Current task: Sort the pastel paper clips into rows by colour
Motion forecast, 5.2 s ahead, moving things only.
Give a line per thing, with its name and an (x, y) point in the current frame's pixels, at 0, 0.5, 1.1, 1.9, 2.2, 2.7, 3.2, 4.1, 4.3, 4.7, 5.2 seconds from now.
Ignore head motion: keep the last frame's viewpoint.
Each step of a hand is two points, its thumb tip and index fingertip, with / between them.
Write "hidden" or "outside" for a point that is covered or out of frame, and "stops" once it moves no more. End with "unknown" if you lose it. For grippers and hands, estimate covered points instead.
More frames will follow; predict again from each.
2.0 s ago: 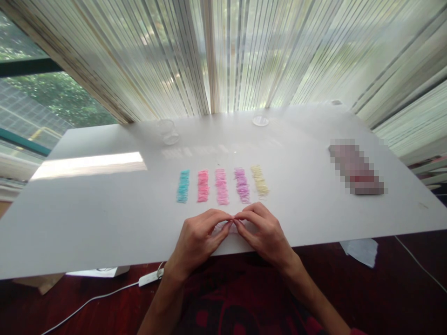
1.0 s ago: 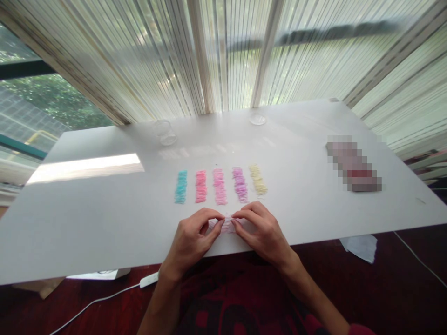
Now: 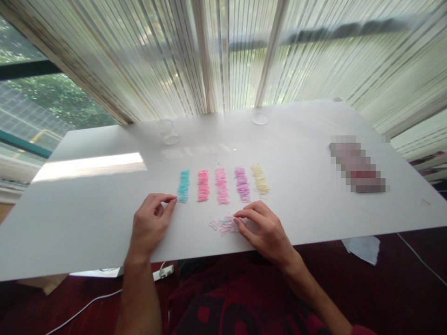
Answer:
purple paper clip: hidden hidden hidden hidden (236, 219) (233, 219) (229, 217) (244, 198) stops
left hand: (175, 200)/(175, 200) (175, 198)/(176, 195) (228, 226)/(231, 219) (231, 224)/(233, 221) (229, 224)/(232, 220) (226, 223)/(229, 219) (222, 219)/(225, 216) (238, 200)/(240, 195) (242, 213)/(246, 206) (239, 223)/(247, 219) (229, 221)/(232, 219)
right hand: (238, 217)/(234, 219) (240, 216)/(236, 218) (248, 214)/(240, 212) (243, 220)/(239, 221) (243, 221)/(240, 220) (240, 223)/(237, 219) (245, 221)/(242, 221) (259, 213)/(255, 214) (256, 214)/(254, 215) (247, 221)/(243, 220) (243, 221)/(240, 220)

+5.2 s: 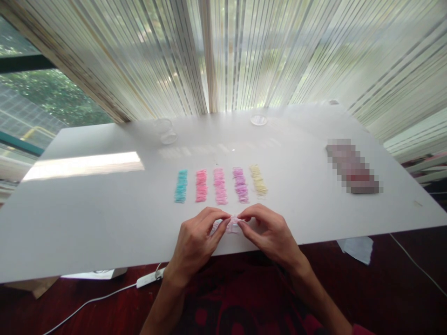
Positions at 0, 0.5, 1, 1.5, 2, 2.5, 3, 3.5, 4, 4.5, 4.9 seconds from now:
light pink paper clip: (234, 218) (232, 217) (229, 214) (222, 202) (222, 204) (222, 204) (222, 204) (222, 204) hidden hidden hidden
left hand: (228, 222)/(230, 219) (226, 222)/(228, 218) (221, 216)/(223, 215) (216, 204)/(218, 201) (211, 206)/(214, 202) (221, 223)/(223, 216) (220, 222)/(224, 215) (223, 219)/(229, 213) (231, 223)/(232, 214) (227, 220)/(231, 217) (221, 217)/(224, 214)
right hand: (241, 222)/(238, 221) (237, 220)/(235, 218) (237, 216)/(234, 217) (238, 215)/(235, 217) (241, 215)/(238, 217) (236, 223)/(231, 220) (236, 223)/(231, 223) (239, 223)/(236, 223) (241, 215)/(240, 216) (240, 217)/(237, 217) (234, 213)/(231, 214)

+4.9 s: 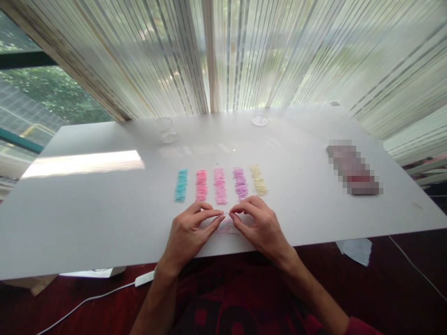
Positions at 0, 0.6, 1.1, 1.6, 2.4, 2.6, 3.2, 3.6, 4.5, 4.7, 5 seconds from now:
light pink paper clip: (227, 214) (223, 210) (224, 208) (221, 206) hidden hidden (223, 205) stops
teal paper clip: hidden hidden hidden hidden hidden hidden hidden hidden (219, 227) (211, 223) (215, 224)
left hand: (221, 217)/(224, 214) (216, 212)/(219, 210) (216, 211)/(218, 209) (216, 209)/(218, 206) (232, 206)/(234, 204) (239, 206)/(241, 206) (219, 215)/(220, 214) (215, 227)/(217, 222) (213, 229)/(217, 227) (204, 226)/(209, 223) (208, 227)/(213, 222)
right hand: (234, 212)/(231, 214) (233, 211)/(229, 212) (235, 210)/(231, 211) (228, 214)/(222, 207) (255, 204)/(252, 204) (261, 203)/(257, 203) (249, 214)/(243, 214) (252, 213)/(246, 214) (253, 212)/(247, 212) (253, 212)/(247, 212) (228, 230)/(224, 222)

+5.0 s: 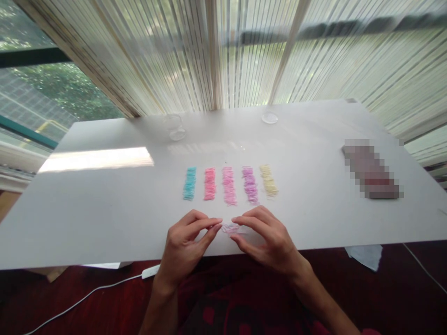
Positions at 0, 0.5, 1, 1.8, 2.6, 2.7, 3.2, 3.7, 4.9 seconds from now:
teal paper clip: (226, 224) (227, 223) (188, 201) (188, 200) (188, 200) (188, 200) (188, 200) (188, 200) hidden
teal paper clip: hidden hidden hidden hidden hidden hidden (236, 225) (235, 226) (187, 198)
left hand: (217, 226)/(223, 221) (219, 227)/(224, 223) (181, 205)/(183, 202) (183, 205)/(185, 202) (225, 226)/(228, 226) (225, 226)/(228, 226) (228, 230)/(233, 230) (229, 228)/(231, 228) (182, 200)/(182, 197)
right hand: (237, 230)/(234, 222) (233, 224)/(229, 225) (251, 215)/(246, 217) (248, 213)/(245, 218) (247, 221)/(241, 224) (247, 221)/(241, 224) (240, 228)/(235, 227) (241, 226)/(235, 226) (244, 222)/(241, 226)

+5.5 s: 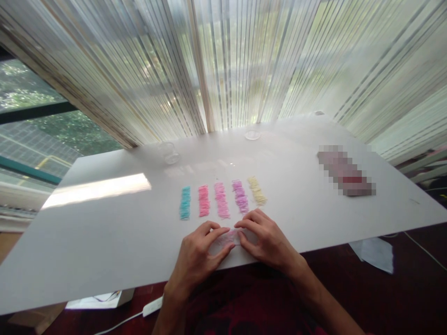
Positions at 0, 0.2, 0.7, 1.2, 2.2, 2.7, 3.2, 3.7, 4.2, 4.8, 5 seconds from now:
left hand: (230, 241)/(230, 230) (230, 240)/(232, 233) (228, 237)/(231, 236) (227, 239)/(231, 238) (225, 237)/(230, 231) (224, 237)/(228, 235) (217, 238)/(221, 235) (222, 233)/(225, 234) stops
right hand: (240, 231)/(235, 230) (239, 233)/(234, 233) (239, 234)/(235, 236) (237, 234)/(234, 237) (239, 234)/(237, 236) (242, 233)/(241, 236) (244, 232)/(242, 236) (244, 231)/(242, 236) (245, 230)/(243, 235) (238, 233)/(233, 228) (234, 236)/(230, 233)

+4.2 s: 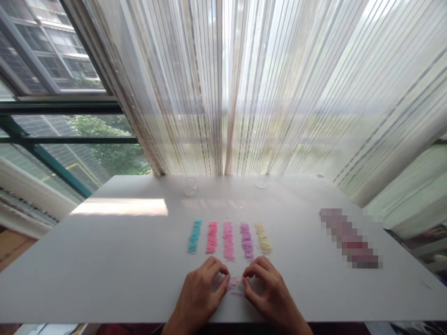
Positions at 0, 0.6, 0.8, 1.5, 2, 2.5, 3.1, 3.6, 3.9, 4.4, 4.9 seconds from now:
teal paper clip: hidden hidden (232, 275) (232, 278) (193, 250) stops
left hand: (225, 275)/(228, 278) (226, 276)/(229, 277) (227, 278)/(230, 279) (226, 279)/(230, 279) (189, 250)/(187, 247) (189, 251)/(186, 245) (211, 283)/(217, 276) (210, 280)/(213, 282) (213, 280)/(213, 285) (210, 281)/(212, 284) (206, 284)/(208, 289)
right hand: (248, 278)/(246, 283) (241, 279)/(237, 272) (237, 283)/(234, 278) (238, 277)/(236, 282) (241, 273)/(239, 278) (243, 268)/(241, 274) (250, 270)/(244, 272) stops

